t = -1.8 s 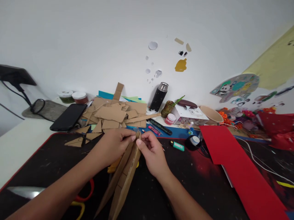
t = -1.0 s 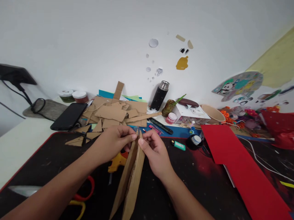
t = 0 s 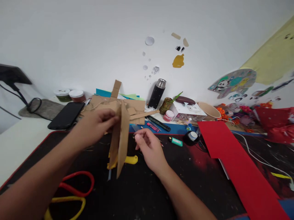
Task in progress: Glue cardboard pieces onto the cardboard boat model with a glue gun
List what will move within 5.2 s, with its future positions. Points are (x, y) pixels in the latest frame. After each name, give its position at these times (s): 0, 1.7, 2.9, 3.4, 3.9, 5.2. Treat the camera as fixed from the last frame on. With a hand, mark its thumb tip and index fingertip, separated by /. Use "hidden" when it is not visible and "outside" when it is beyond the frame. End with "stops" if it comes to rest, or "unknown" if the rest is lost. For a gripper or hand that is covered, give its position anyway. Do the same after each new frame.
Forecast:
cardboard boat model: (119, 139) hidden (81, 132) (73, 132) (66, 133) (63, 135)
yellow hot glue gun: (119, 161) (146, 133) (151, 131) (141, 136) (139, 137) (137, 138)
right hand: (134, 135)/(135, 137) (146, 127)/(137, 133) (146, 127)/(141, 132) (134, 138)/(136, 149) (133, 140)/(137, 155) (133, 141)/(136, 153)

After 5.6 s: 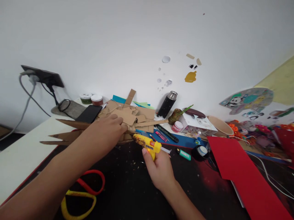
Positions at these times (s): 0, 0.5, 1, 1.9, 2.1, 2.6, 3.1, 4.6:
cardboard boat model: (87, 134) (86, 134) (85, 135) (130, 156) (139, 164) (142, 178) (123, 150) (89, 130)
yellow hot glue gun: (149, 145) (149, 145) (149, 145) (168, 138) (166, 138) (165, 138) (168, 138) (155, 142)
left hand: (117, 131)/(124, 134) (117, 132)/(123, 135) (116, 131)/(123, 135) (147, 148)/(148, 152) (150, 155)/(157, 157) (153, 165)/(154, 174) (136, 132)/(135, 136) (118, 127)/(124, 131)
right hand: (143, 148)/(145, 159) (144, 149)/(147, 162) (144, 149)/(147, 161) (170, 133)/(159, 134) (168, 132)/(157, 131) (167, 130)/(157, 132) (172, 130)/(159, 134) (150, 144)/(151, 159)

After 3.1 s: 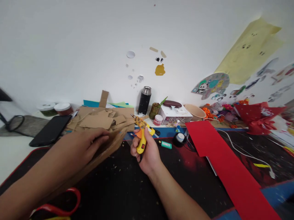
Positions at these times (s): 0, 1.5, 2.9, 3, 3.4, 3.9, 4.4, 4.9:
cardboard boat model: (94, 158) (44, 147) (32, 148) (32, 148) (29, 150) (27, 151) (26, 152) (25, 154)
yellow hot glue gun: (143, 133) (130, 141) (125, 146) stops
left hand: (107, 136)/(110, 139) (87, 135)/(96, 137) (87, 140)/(93, 141) (87, 140)/(92, 142) (85, 139)/(90, 142) (86, 139)/(91, 142) (84, 139)/(89, 143) (82, 140)/(90, 142)
right hand: (146, 125)/(135, 132) (123, 145)/(128, 159) (118, 150)/(118, 155) (118, 150)/(119, 156) (119, 149)/(120, 157) (118, 150)/(119, 156) (119, 149)/(120, 157) (120, 149)/(119, 154)

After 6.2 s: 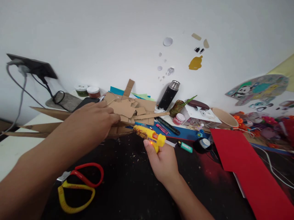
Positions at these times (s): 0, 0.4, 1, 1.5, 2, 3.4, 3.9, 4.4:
right hand: (146, 140)/(145, 149) (147, 139)/(147, 151) (148, 138)/(146, 147) (148, 138)/(145, 144) (149, 138)/(147, 146) (149, 138)/(152, 153) (148, 139)/(150, 153) (148, 139)/(146, 147)

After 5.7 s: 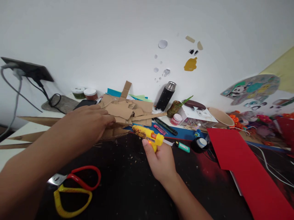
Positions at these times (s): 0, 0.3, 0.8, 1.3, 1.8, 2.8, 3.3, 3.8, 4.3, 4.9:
cardboard boat model: (64, 133) (65, 133) (65, 132) (76, 128) (86, 124) (111, 138) (116, 147) (121, 157) (122, 157) (123, 153)
yellow hot glue gun: (149, 136) (149, 136) (150, 135) (152, 135) (144, 140) (126, 153) (126, 154) (135, 155) (133, 156) (143, 157)
right hand: (145, 140)/(145, 151) (145, 140)/(146, 153) (146, 139)/(148, 153) (146, 138)/(145, 147) (139, 142)/(140, 145) (129, 158)/(131, 150) (132, 151)/(132, 147) (139, 146)/(137, 146) (135, 151)/(135, 154) (147, 132)/(142, 134)

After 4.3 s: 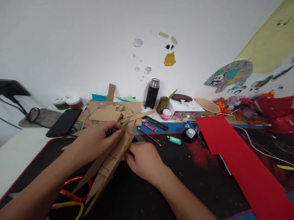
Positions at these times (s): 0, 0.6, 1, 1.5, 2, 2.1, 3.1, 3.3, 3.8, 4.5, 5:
cardboard boat model: (109, 161) (110, 157) (117, 164) (117, 165) (116, 165) (116, 169) (114, 169) (114, 169) (116, 167) (114, 169) (113, 172)
yellow hot glue gun: (123, 158) (132, 157) stops
left hand: (123, 131)/(122, 134) (122, 129)/(120, 132) (128, 134)/(126, 138) (127, 131)/(122, 139) (127, 132)/(124, 139) (127, 132)/(124, 141) (126, 133)/(125, 141) (125, 132)/(125, 140) (125, 132)/(124, 139) (126, 134)/(126, 141) (125, 135)/(126, 141)
right hand: (125, 153)/(126, 155) (134, 131)/(130, 134) (134, 131)/(134, 133) (131, 136)/(132, 137) (131, 136)/(132, 137) (131, 136)/(131, 138) (130, 139)/(131, 141) (130, 139)/(131, 141) (130, 138)/(131, 141) (128, 141)/(131, 144) (128, 142)/(131, 145)

